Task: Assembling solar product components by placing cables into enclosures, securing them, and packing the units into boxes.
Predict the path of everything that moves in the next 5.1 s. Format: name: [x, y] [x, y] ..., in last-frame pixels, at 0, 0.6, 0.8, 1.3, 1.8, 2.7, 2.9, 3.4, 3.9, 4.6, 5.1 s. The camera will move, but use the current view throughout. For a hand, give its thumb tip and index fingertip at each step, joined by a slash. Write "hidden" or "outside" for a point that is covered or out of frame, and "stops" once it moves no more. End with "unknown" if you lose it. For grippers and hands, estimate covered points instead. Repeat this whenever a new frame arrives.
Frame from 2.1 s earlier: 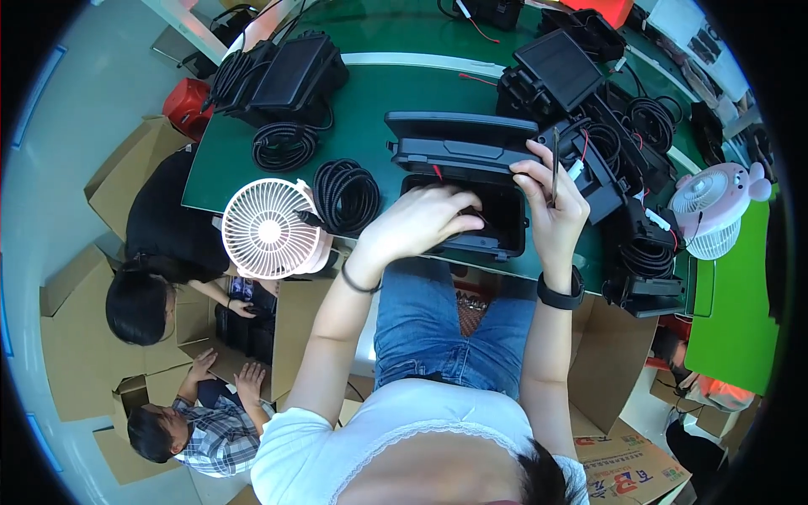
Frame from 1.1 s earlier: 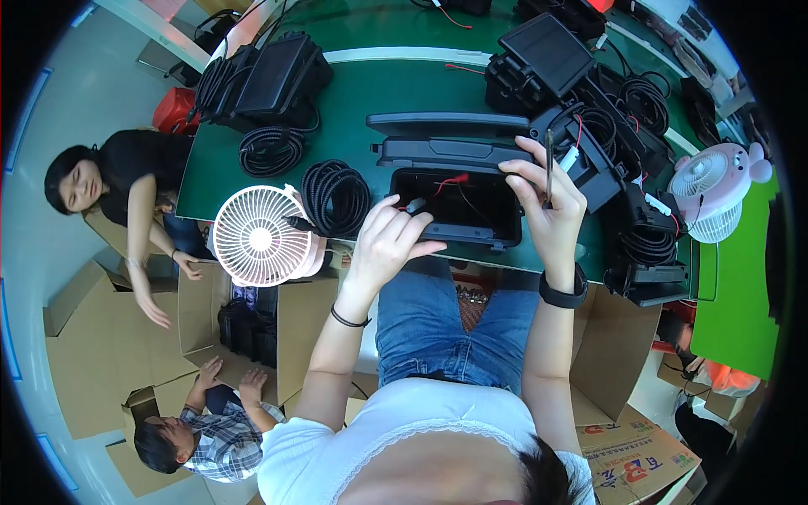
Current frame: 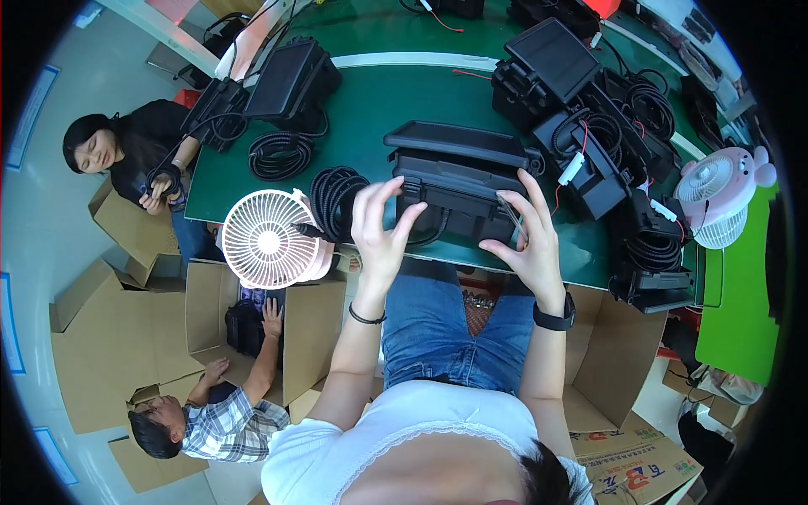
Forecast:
black solar panel enclosure: [460, 184] [460, 182] [459, 181] [460, 182] [458, 182] [443, 172] [442, 171] [446, 167] [445, 168] [439, 162] [437, 160]
yellow-handled screwdriver: [515, 223] [533, 240] [540, 231] [551, 221] [541, 224] [512, 245] [503, 239] [504, 235] [504, 238] [502, 242] [488, 240]
left hand: [418, 205]/[396, 178] [409, 195]/[395, 164] [406, 198]/[381, 153] [414, 199]/[386, 157] [419, 193]/[388, 148] [412, 207]/[370, 172] [417, 205]/[377, 167] [427, 198]/[376, 160] [425, 195]/[375, 165] [427, 199]/[372, 170] [426, 198]/[370, 172]
right hand: [486, 245]/[501, 194] [496, 233]/[526, 204] [498, 233]/[525, 211] [507, 215]/[512, 199] [506, 208]/[522, 180] [514, 248]/[518, 242] [504, 240]/[507, 230] [507, 241]/[508, 223] unknown

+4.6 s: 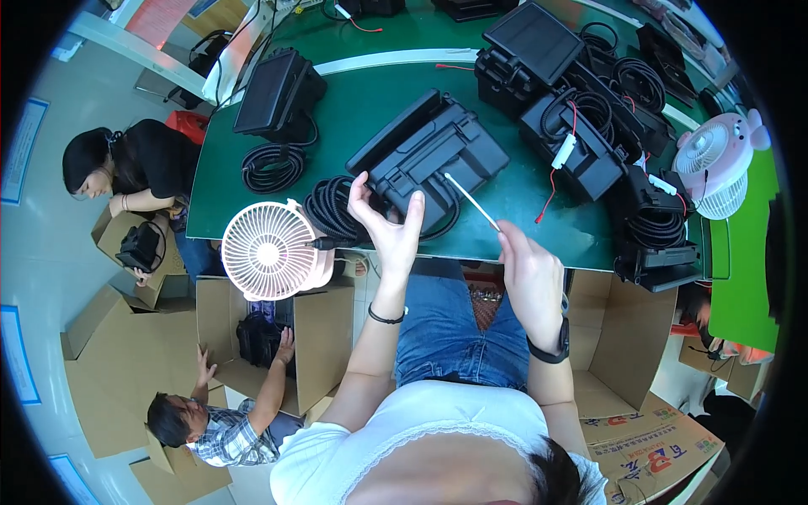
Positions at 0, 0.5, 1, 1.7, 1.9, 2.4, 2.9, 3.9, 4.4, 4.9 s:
black solar panel enclosure: [429, 158] [426, 156] [428, 154] [437, 147] [436, 152] [450, 191] [454, 191] [465, 191] [467, 214] [423, 149]
coiled black cable: [335, 210] [335, 210] [335, 210] [335, 210] [335, 210] [335, 210] [388, 285] [405, 278] [461, 219] [386, 110]
yellow-handled screwdriver: [501, 232] [486, 231] [483, 232] [524, 223] [535, 219] [552, 206] [544, 192] [549, 187] [545, 186] [534, 194]
left hand: [421, 196]/[363, 172] [420, 195]/[361, 175] [423, 199]/[364, 175] [453, 158]/[439, 114] [452, 157]/[450, 114] [459, 241]/[488, 228] [374, 271]/[362, 268] [385, 244]/[381, 265] [475, 189]/[479, 156] [359, 98]/[350, 91]
right hand: [502, 237]/[502, 227] [490, 241]/[490, 222] [485, 235]/[480, 229] [529, 231]/[513, 225] [525, 225]/[515, 218] [535, 183]/[532, 172] [532, 178]/[526, 172] [535, 184]/[529, 174] [531, 172]/[528, 152] [526, 178]/[517, 155]

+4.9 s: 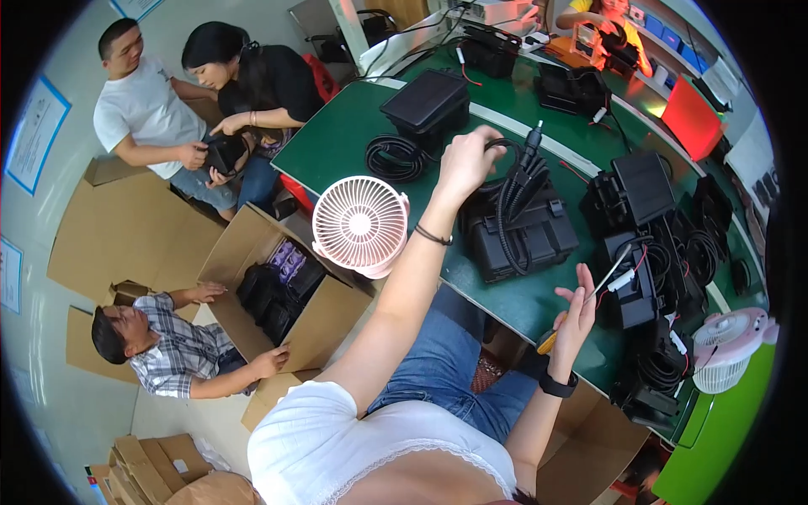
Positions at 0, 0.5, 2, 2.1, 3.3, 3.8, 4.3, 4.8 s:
black solar panel enclosure: [520, 227] [520, 227] [446, 106] [437, 99] [442, 104] stops
coiled black cable: [515, 177] [505, 175] [421, 94] [411, 90] [420, 84] stops
yellow-handled screwdriver: [582, 303] [579, 308] [554, 310] [554, 308] [549, 292] [551, 280] [572, 310] [552, 340]
black solar panel enclosure: [490, 50] [490, 50] [490, 50] [490, 50] [476, 49] [500, 47] [576, 121] [539, 256]
left hand: [502, 155]/[498, 144] [535, 282]/[549, 262] [470, 128]/[470, 118] [459, 125]/[462, 112] [456, 40]/[458, 54] [475, 44]/[481, 55] [517, 134]/[528, 135] [514, 338]/[523, 311]
right hand: [583, 287]/[585, 267] [581, 292]/[577, 275] [549, 299]/[540, 288] [547, 298]/[537, 288] [537, 283]/[529, 274] [544, 271]/[533, 265] [555, 299]/[565, 279] [526, 325]/[569, 301]

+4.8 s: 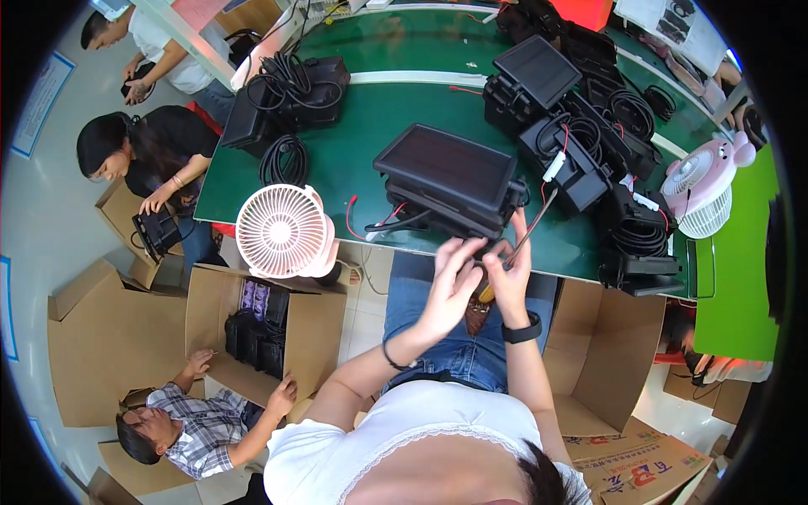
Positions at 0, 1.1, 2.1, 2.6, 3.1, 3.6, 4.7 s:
yellow-handled screwdriver: [513, 254] [532, 232] [550, 256] [549, 258] [548, 256] [560, 241] [558, 191]
black solar panel enclosure: [451, 182] [453, 180] [465, 200] [467, 200] [466, 191] [468, 200] [467, 181]
coiled black cable: hidden [459, 217] [366, 162] stops
left hand: [473, 270]/[469, 240] [417, 140]/[403, 108] [394, 204]/[399, 188] [450, 287]/[462, 280] [489, 248]/[479, 203] [459, 285]/[457, 254] [468, 272]/[490, 252]
right hand: [479, 252]/[511, 210] [510, 233]/[522, 200] [534, 249]/[545, 226] [534, 249]/[548, 223] [529, 250]/[542, 223] [534, 231]/[540, 213] [530, 180]/[530, 166]

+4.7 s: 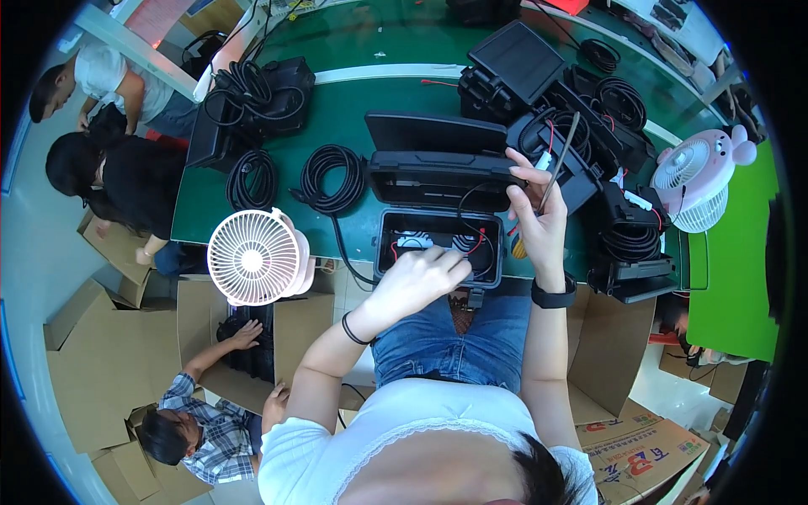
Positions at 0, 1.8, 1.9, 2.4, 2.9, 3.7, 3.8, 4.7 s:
yellow-handled screwdriver: [543, 199] [507, 216] [517, 223] [519, 223] [527, 230] [506, 218] stops
black solar panel enclosure: [439, 202] [432, 192] stops
left hand: [449, 283]/[471, 262] [400, 229]/[378, 201] [402, 227]/[378, 202] [403, 229]/[380, 206] [404, 232]/[381, 206] [394, 215]/[358, 167] [397, 216]/[358, 161] [449, 217]/[463, 167]
right hand: [511, 187]/[511, 172] [466, 237]/[487, 184] [473, 226]/[501, 186] [487, 212]/[496, 207] [486, 222]/[492, 208] [477, 214]/[510, 172] [476, 214]/[507, 171] [479, 205]/[499, 169]

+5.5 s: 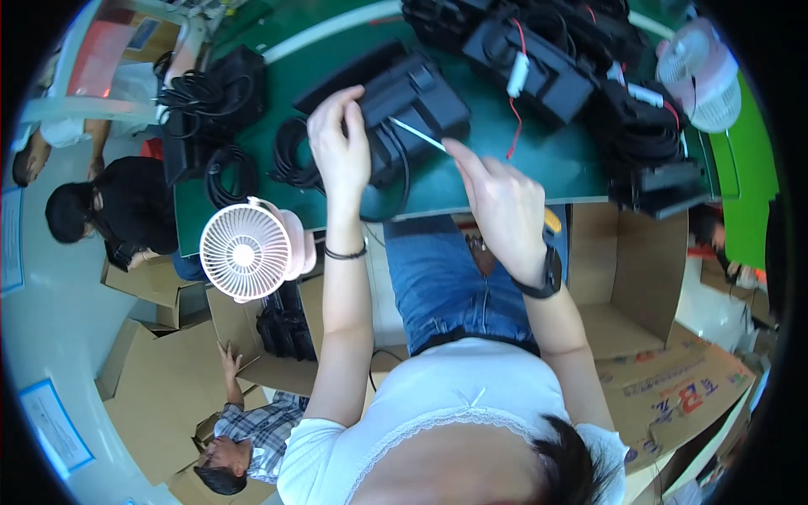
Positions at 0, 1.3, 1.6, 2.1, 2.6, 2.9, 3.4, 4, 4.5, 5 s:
yellow-handled screwdriver: [465, 162] [460, 197] [461, 200] [458, 201] [447, 210] [441, 219] [471, 233] [536, 143] [539, 140] [498, 154]
black solar panel enclosure: [389, 111] [396, 117] [389, 116] [394, 115] [394, 117] [394, 116] [415, 122] [435, 169] [414, 137] [283, 60]
left hand: [352, 103]/[359, 93] [365, 120]/[371, 109] [361, 119]/[368, 107] [370, 127]/[368, 109] [365, 127]/[367, 114] [365, 124]/[368, 111] [375, 143]/[373, 132] [440, 239]/[367, 183] [415, 196]/[345, 172] [329, 73]/[266, 100]
right hand: [479, 175]/[457, 141] [462, 196]/[447, 178] [467, 213]/[456, 177] [463, 209]/[454, 178] [448, 208]/[440, 187] [439, 207]/[427, 201] [469, 228]/[462, 236] [514, 130]/[508, 120] [520, 112]/[508, 97] [475, 140]/[466, 134]

